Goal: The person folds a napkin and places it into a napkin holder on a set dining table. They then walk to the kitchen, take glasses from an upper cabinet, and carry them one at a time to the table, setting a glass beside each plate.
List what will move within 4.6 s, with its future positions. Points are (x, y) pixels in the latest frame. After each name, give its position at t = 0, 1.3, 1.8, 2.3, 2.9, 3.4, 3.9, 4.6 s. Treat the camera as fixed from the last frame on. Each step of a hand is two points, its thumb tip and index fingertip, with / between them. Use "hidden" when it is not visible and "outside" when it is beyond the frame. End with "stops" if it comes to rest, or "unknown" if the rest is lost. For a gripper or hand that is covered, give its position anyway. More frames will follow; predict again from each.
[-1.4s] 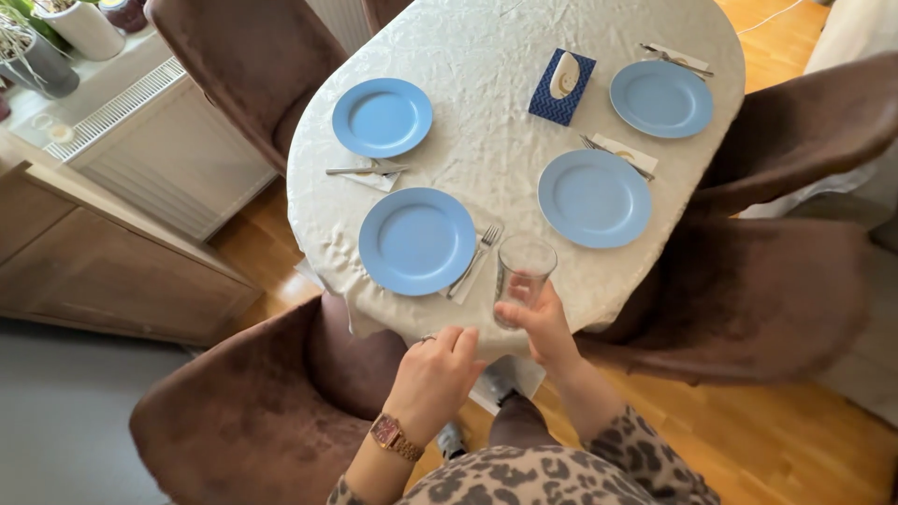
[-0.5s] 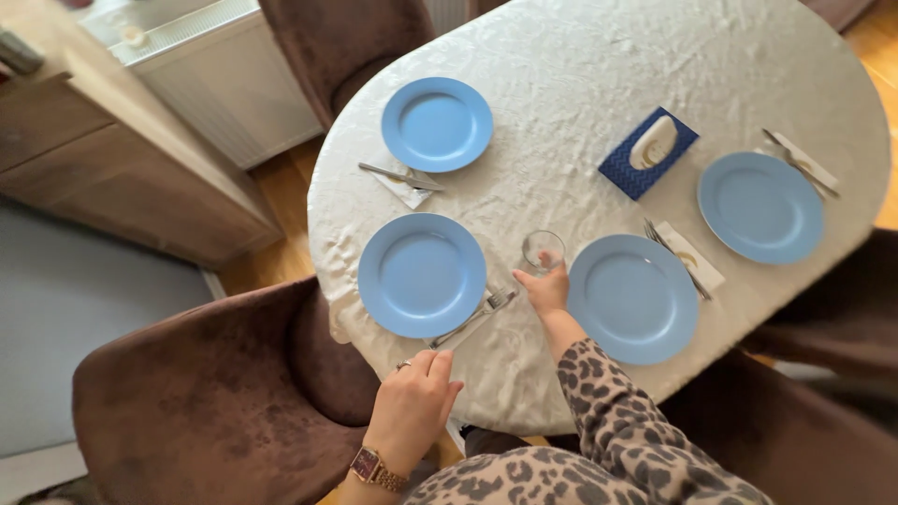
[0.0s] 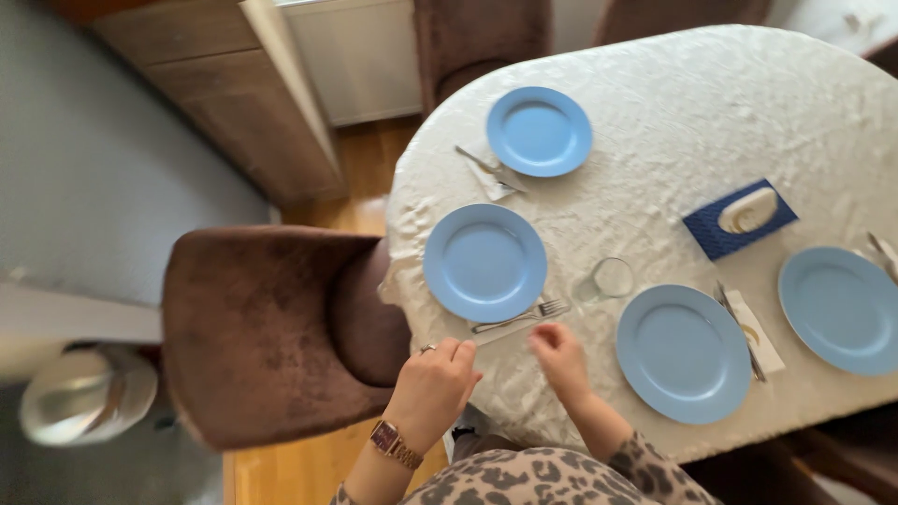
left hand: (479, 377)/(470, 351) outside outside outside outside unknown
right hand: (532, 339)/(531, 333) outside outside outside outside unknown

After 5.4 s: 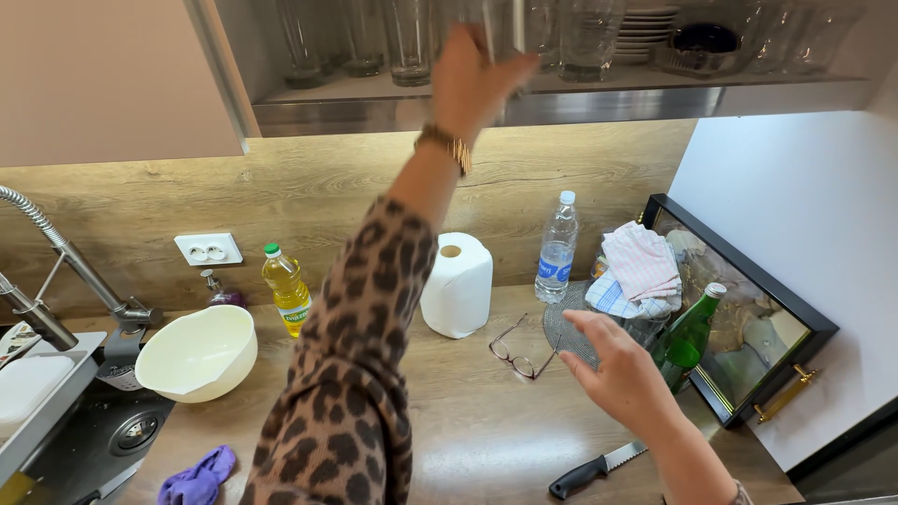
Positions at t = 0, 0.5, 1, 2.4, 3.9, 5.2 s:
clear drinking glass: (511, 39) (572, 322) (629, 470) hidden hidden hidden
left hand: (532, 64)/(496, 56) (583, 374)/(557, 338) (591, 489)/(593, 448) unknown
right hand: (566, 359)/(566, 313) (548, 390)/(576, 323) (580, 475)/(611, 460) unknown

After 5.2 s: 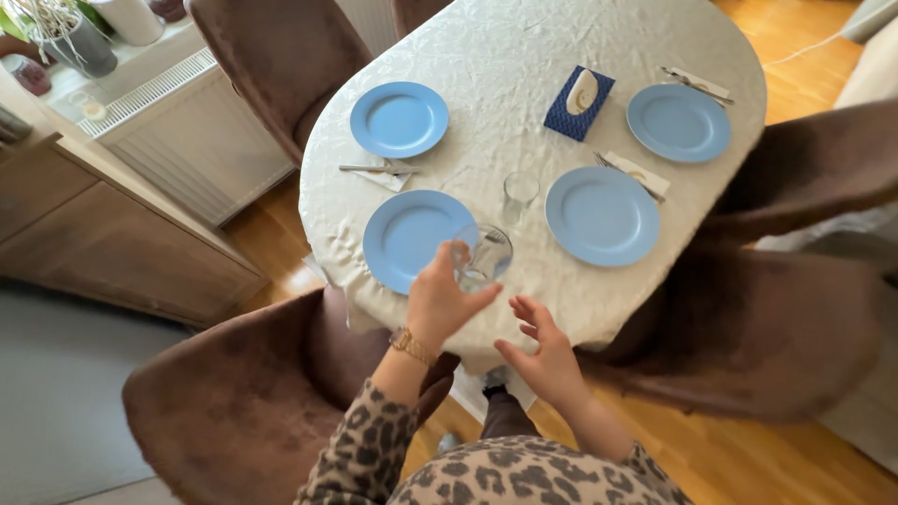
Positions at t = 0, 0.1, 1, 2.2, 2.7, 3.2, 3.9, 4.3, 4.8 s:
clear drinking glass: (480, 257) (476, 219) (456, 125) (462, 129) (462, 129) hidden hidden hidden hidden
left hand: (501, 291)/(467, 254) (494, 249)/(461, 219) (473, 135)/(448, 133) (455, 233)/(441, 220) (379, 387)/(359, 374) outside outside outside outside
right hand: (495, 345)/(518, 298) (498, 323)/(516, 277) (550, 226)/(548, 202) (480, 264)/(467, 237) (433, 417)/(402, 394) outside outside outside outside

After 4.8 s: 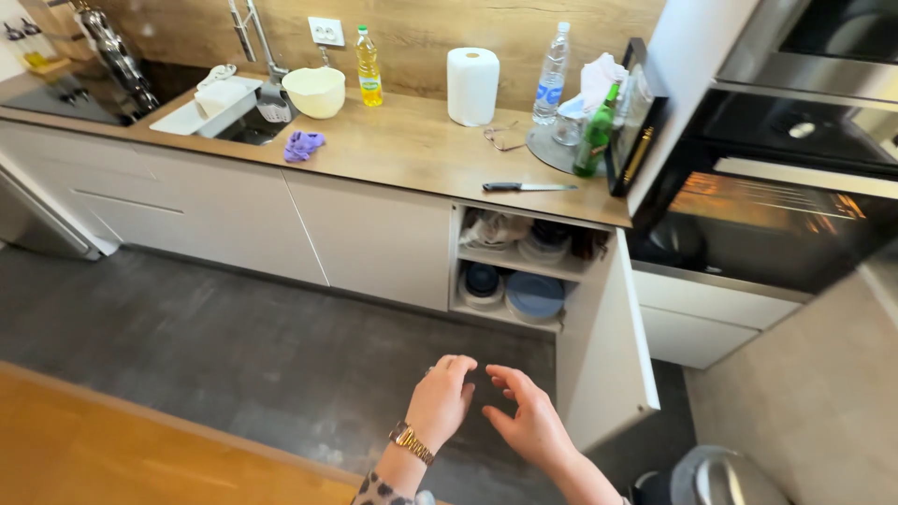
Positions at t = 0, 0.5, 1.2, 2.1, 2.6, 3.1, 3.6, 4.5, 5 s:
clear drinking glass: hidden hidden hidden hidden hidden outside (474, 6) (553, 208) (537, 339)
left hand: (467, 387)/(473, 367) (424, 290)/(431, 275) (430, 181)/(435, 172) outside outside outside (477, 32)/(473, 15) (529, 218)/(550, 205) (499, 334)/(528, 333)
right hand: (487, 411)/(487, 370) (433, 297)/(434, 267) (441, 185)/(442, 164) (437, 115)/(443, 99) (442, 114)/(450, 100) (445, 123)/(453, 109) (465, 145)/(476, 129) (527, 217)/(556, 216) (516, 329)/(537, 352)

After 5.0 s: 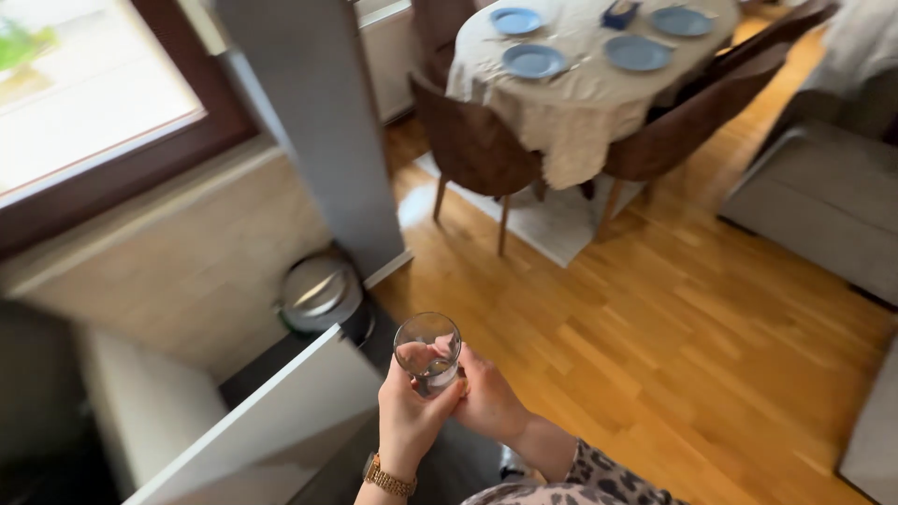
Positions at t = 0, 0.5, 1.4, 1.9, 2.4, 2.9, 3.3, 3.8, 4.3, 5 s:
clear drinking glass: (428, 353) (572, 242) (605, 102) (616, 66) (634, 26) (619, 15) (622, 5) outside outside outside
left hand: (459, 383)/(433, 361) (589, 269)/(572, 243) (613, 117)/(599, 103) (625, 75)/(614, 66) (642, 39)/(633, 31) (626, 21)/(617, 16) (624, 10)/(617, 9) outside (620, 3)/outside (620, 21)/(620, 16)
right hand: (433, 386)/(435, 347) (559, 271)/(563, 246) (582, 139)/(602, 110) (601, 96)/(616, 75) (625, 47)/(628, 36) (606, 37)/(618, 28) (605, 23)/(619, 17) (624, 2)/outside outside (640, 3)/outside

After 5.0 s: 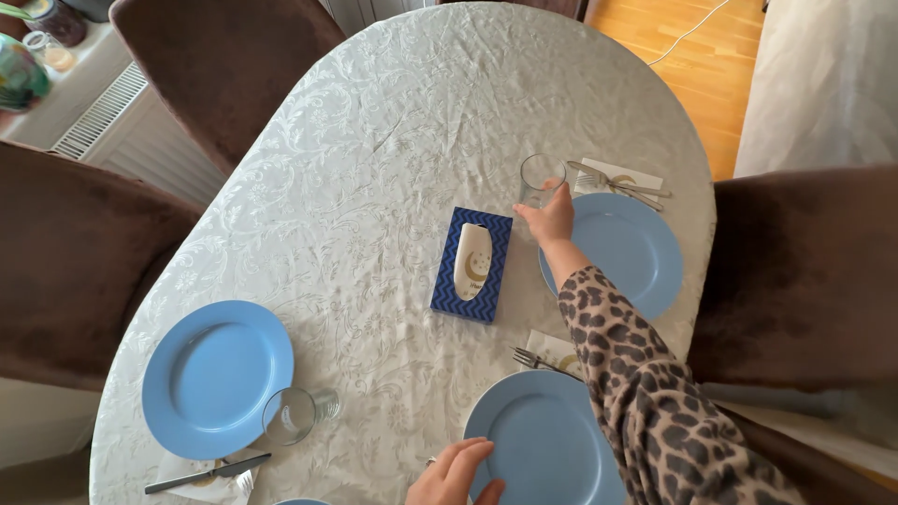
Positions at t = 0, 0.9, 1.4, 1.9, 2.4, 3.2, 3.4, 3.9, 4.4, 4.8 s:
blue patterned napkin box: (471, 265) (458, 242) (443, 219) (443, 219) (443, 219) hidden hidden hidden hidden hidden
left hand: (497, 481)/(491, 446) (508, 480)/(501, 447) outside/(473, 501) outside outside unknown
right hand: (516, 205)/(544, 191) (468, 297)/(488, 250) (466, 369)/(459, 368) outside outside outside unknown

